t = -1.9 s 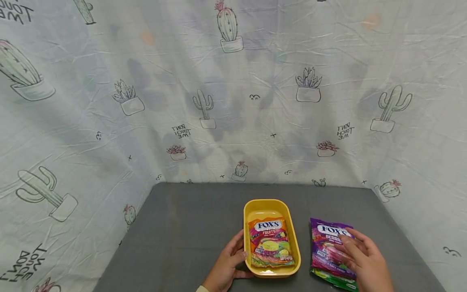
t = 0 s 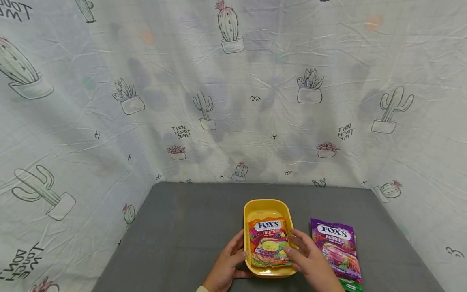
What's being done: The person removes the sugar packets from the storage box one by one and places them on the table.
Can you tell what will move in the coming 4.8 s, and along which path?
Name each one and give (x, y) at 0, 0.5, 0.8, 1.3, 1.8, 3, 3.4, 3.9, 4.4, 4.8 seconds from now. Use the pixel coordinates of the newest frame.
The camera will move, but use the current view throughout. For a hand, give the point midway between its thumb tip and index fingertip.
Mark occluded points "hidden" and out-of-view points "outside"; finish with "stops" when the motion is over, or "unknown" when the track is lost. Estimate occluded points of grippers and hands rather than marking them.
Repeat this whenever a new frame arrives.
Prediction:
right hand: (287, 238) (283, 236) (280, 233) (275, 232) (274, 233) (273, 232) (273, 233) (275, 233) (271, 237) (270, 238)

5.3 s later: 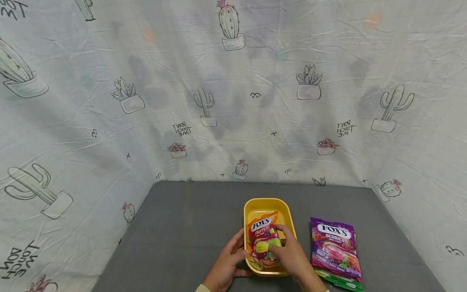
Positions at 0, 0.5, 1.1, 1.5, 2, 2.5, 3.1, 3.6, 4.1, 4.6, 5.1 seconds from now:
orange Fox's Fruits candy packet: (266, 239) (265, 239) (266, 238) (267, 236) (271, 232) (281, 226) (296, 225) (311, 228) (322, 231) (325, 238) (326, 238)
right hand: (269, 238) (271, 237) (273, 234) (276, 231) (283, 228) (294, 224) (310, 223) (328, 228) (340, 231) (345, 237) (346, 238)

